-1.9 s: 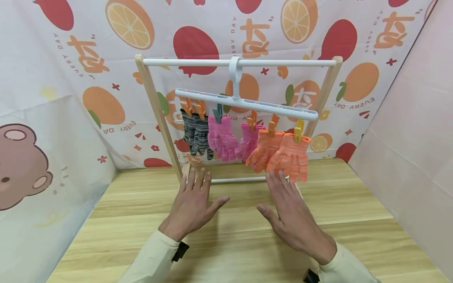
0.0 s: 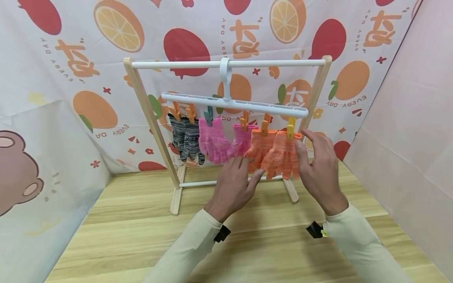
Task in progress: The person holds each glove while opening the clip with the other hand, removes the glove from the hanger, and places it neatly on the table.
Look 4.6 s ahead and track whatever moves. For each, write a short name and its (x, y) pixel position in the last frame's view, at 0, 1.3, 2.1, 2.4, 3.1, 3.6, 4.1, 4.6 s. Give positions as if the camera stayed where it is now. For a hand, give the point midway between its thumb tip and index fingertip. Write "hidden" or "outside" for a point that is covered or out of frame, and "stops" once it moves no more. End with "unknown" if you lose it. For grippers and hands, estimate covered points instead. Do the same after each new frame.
orange knit glove: (283, 154) (282, 153) (281, 157) (280, 159) (270, 165) (266, 168) (261, 171) (254, 172)
left hand: (246, 167) (260, 148) (264, 144) (263, 146) (254, 153) (249, 156) (244, 159) (238, 160)
right hand: (289, 137) (278, 123) (274, 121) (275, 119) stops

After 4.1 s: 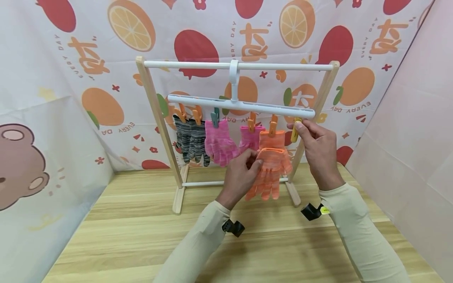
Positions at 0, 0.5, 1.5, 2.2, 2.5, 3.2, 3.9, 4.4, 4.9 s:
orange knit glove: (268, 172) (261, 173) (251, 174) (248, 175) (246, 175) (241, 175) (237, 176) (237, 176) (233, 176)
left hand: (251, 160) (244, 160) (234, 162) (231, 163) (229, 163) (223, 162) (220, 163) (219, 163) (215, 163)

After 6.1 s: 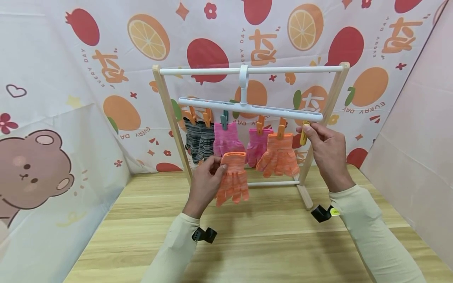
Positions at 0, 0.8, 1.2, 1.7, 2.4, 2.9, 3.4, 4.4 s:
orange knit glove: (233, 177) (227, 178) (222, 178) (217, 178) (210, 180) (207, 180) (205, 181) (201, 183)
left hand: (215, 165) (207, 165) (203, 165) (197, 166) (190, 167) (186, 167) (184, 168) (180, 169)

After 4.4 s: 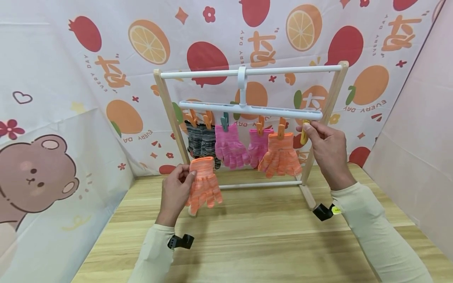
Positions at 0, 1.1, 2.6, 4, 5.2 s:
orange knit glove: (204, 184) (201, 188) (195, 193) (189, 197) (184, 199)
left hand: (183, 171) (180, 175) (174, 179) (167, 183) (163, 185)

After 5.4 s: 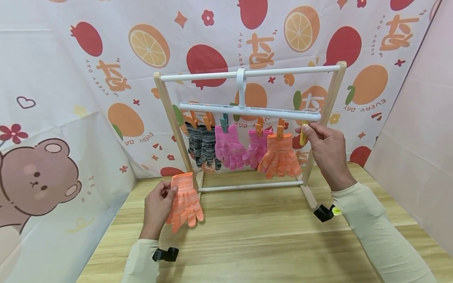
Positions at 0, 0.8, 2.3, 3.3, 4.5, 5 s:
left hand: (163, 187) (163, 187) (162, 190) (162, 191) (161, 195) (160, 197)

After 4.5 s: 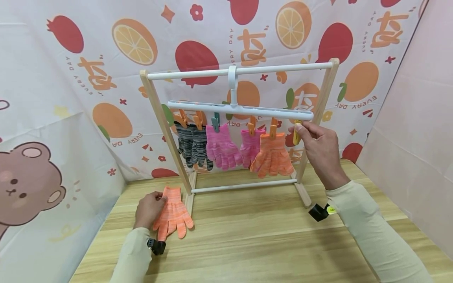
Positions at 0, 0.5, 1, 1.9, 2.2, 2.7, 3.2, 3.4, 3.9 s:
orange knit glove: (173, 213) (174, 215) (175, 217) (183, 220) stops
yellow hanger clip: (297, 134) (297, 133) (297, 134) (296, 134) (297, 132) (297, 131) (298, 127) (298, 126) (302, 126)
left hand: (151, 197) (150, 199) (150, 201) (184, 180) (193, 180) (206, 178) (220, 173) (226, 170) (234, 164)

